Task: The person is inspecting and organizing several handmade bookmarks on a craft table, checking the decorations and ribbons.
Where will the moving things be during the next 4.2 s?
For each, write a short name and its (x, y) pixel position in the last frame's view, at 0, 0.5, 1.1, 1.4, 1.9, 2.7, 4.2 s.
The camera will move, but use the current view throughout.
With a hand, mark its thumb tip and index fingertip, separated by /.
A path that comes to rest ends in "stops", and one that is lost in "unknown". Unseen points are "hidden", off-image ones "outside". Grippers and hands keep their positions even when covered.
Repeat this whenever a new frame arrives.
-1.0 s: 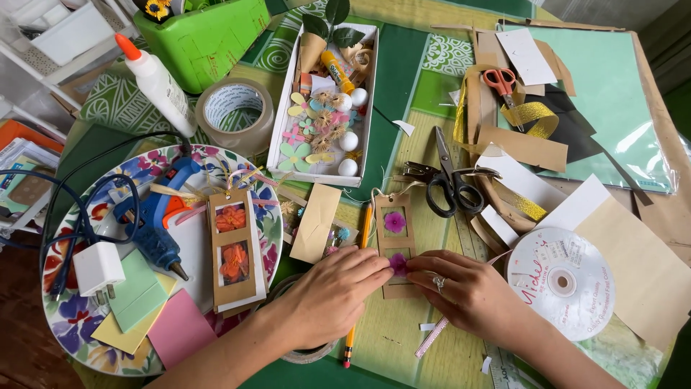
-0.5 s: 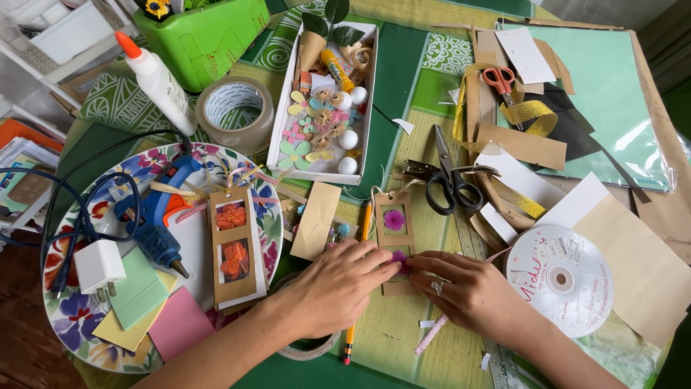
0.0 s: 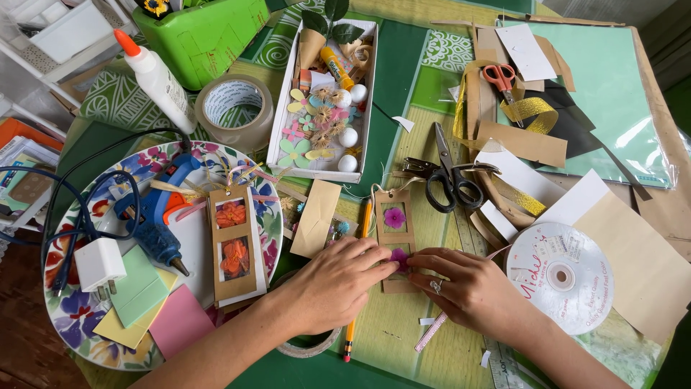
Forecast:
left hand: (364, 285)/(393, 266) (359, 291)/(391, 284) (362, 294)/(387, 284) (358, 291)/(378, 288) (365, 294)/(402, 258) (370, 317)/(413, 289) (358, 305)/(383, 266)
right hand: (416, 286)/(410, 279) (419, 284)/(408, 277) (417, 286)/(410, 277) (417, 285)/(410, 278) (443, 296)/(415, 286) (441, 279)/(411, 268) (451, 272)/(426, 271)

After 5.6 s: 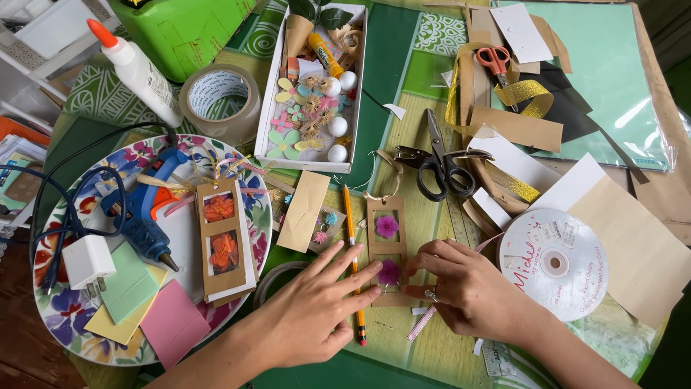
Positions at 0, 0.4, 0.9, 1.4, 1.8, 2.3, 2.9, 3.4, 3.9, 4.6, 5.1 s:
kraft bookmark with pink flowers: (388, 251) (380, 241) (387, 238) (394, 239) (416, 225) (412, 238) (407, 243) (402, 241) (400, 247) (392, 252) (393, 249)
left hand: (350, 321)/(380, 289) (362, 339)/(389, 293) (373, 333)/(391, 282) (382, 336)/(400, 284) (375, 289)/(367, 240) (393, 281)/(398, 284) (383, 281)/(381, 304) (388, 283)/(384, 296) (381, 289)/(376, 315) (396, 311)/(393, 314) (403, 304)/(395, 310)
right hand: (433, 290)/(403, 292) (447, 263)/(419, 267) (422, 267)/(401, 253) (437, 262)/(420, 225) (432, 261)/(439, 213) (436, 262)/(433, 230) (422, 270)/(407, 281) (410, 281)/(415, 293) (417, 284)/(415, 301) (414, 286)/(418, 308) (420, 283)/(425, 311)

